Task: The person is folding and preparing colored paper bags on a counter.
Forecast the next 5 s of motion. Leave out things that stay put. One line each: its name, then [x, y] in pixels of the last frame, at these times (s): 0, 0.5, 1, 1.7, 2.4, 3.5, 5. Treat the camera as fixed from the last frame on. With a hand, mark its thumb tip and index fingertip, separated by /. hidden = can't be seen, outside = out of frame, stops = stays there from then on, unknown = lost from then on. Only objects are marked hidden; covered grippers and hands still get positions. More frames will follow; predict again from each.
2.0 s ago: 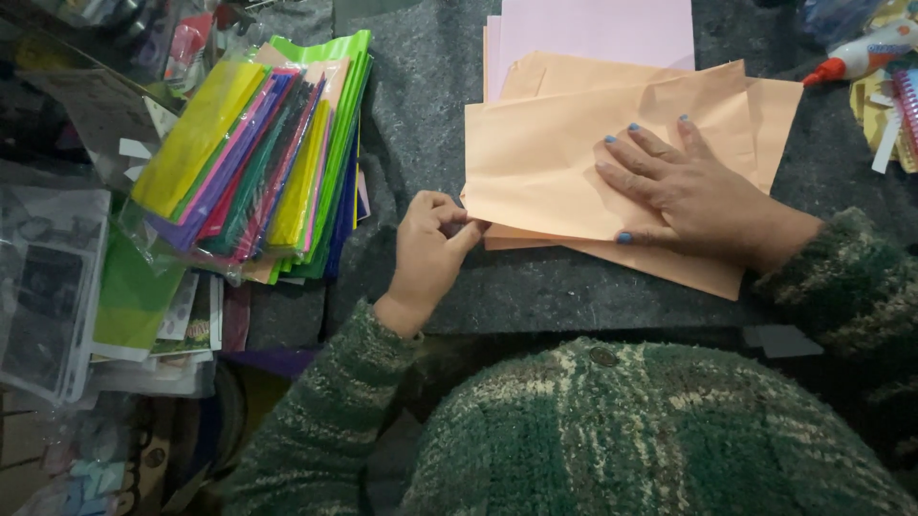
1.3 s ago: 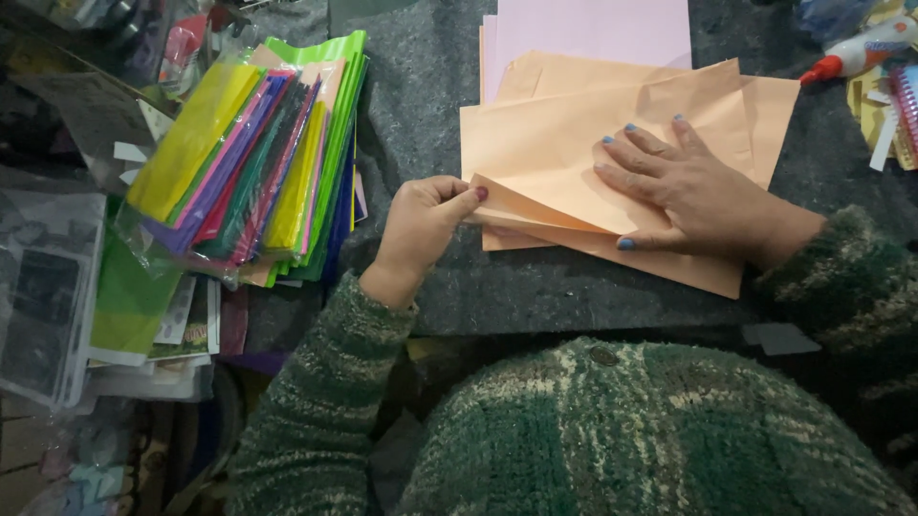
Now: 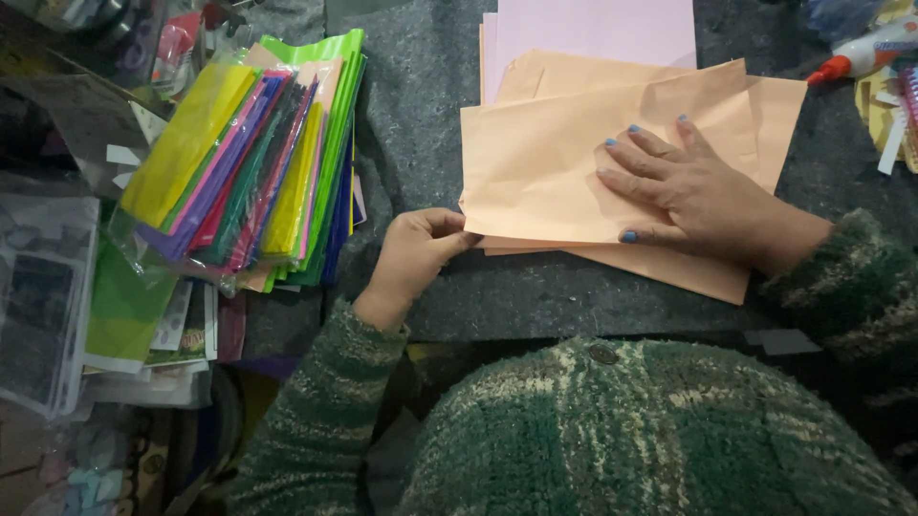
left hand: [475, 235]/[475, 230] [469, 246]/[463, 243] [462, 253]/[461, 243] [611, 338]/[600, 247] [511, 323]/[466, 238] [645, 166]/[617, 102] [667, 167]/[635, 101]
right hand: [623, 238]/[602, 172] [621, 244]/[600, 170] [617, 247]/[598, 167] [612, 237]/[594, 162] [610, 234]/[595, 159] [637, 149]/[626, 106] [640, 149]/[686, 67]

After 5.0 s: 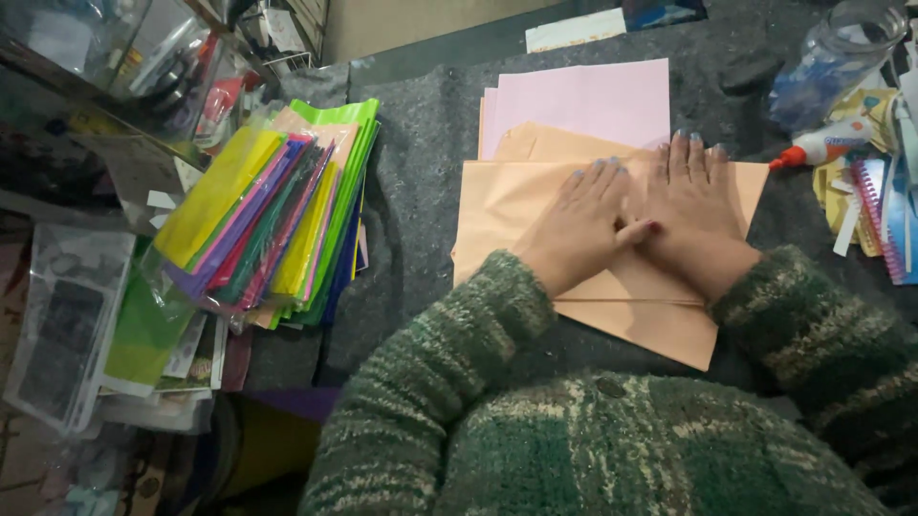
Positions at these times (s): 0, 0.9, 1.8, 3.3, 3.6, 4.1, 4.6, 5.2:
peach paper bag: [594, 229] [607, 241] [594, 290] stops
left hand: [651, 227]/[622, 170] [536, 184]/[534, 179] [537, 227]/[531, 218] [536, 227]/[523, 222] [518, 224]/[505, 222] [479, 232]/[476, 225] [473, 217]/[467, 221] [466, 221]/[472, 221]
right hand: [631, 211]/[668, 143] [620, 215]/[634, 162] [592, 234]/[595, 213] [585, 230]/[594, 223] [585, 226]/[592, 216] stops

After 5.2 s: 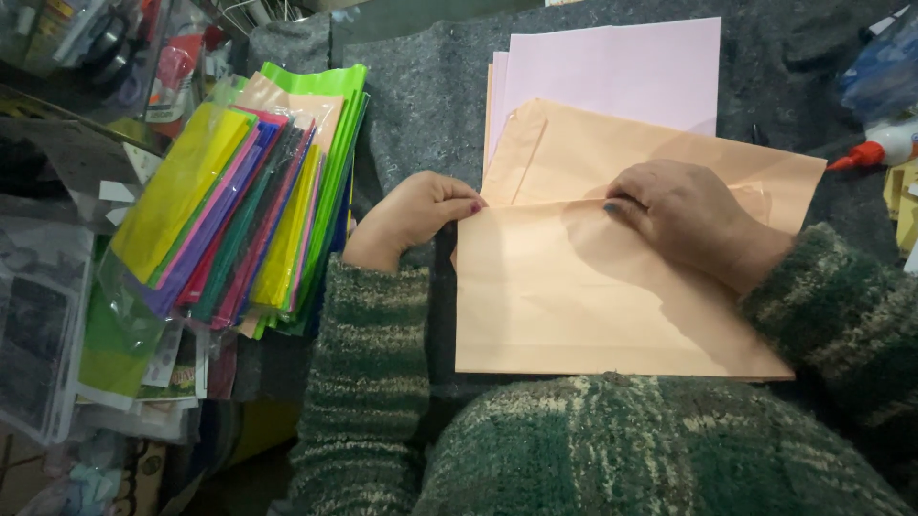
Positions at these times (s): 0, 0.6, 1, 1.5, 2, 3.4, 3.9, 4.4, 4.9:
left hand: [476, 208]/[483, 207] [479, 221]/[483, 212] [471, 201]/[481, 208] [460, 224]/[477, 209] [470, 221]/[479, 210] [467, 220]/[464, 214] [466, 218]/[464, 210] [455, 207]/[463, 199] [617, 309]/[574, 218]
right hand: [610, 208]/[616, 196] [609, 209]/[614, 196] [609, 209]/[615, 196] [611, 211]/[615, 197] [608, 210]/[612, 198] [606, 239]/[573, 218] [637, 302]/[623, 198] [635, 291]/[655, 179] [634, 283]/[649, 178]

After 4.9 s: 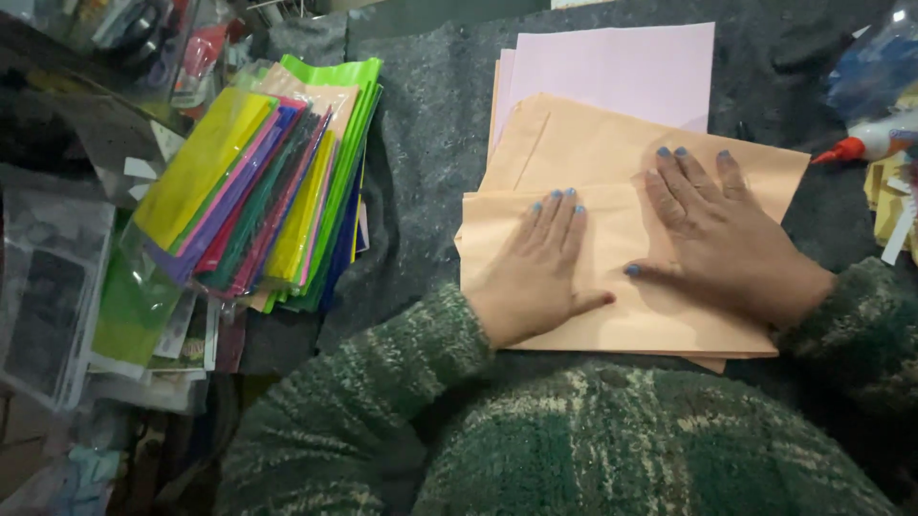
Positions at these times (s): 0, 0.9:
left hand: [611, 301]/[574, 210] [547, 287]/[477, 201]

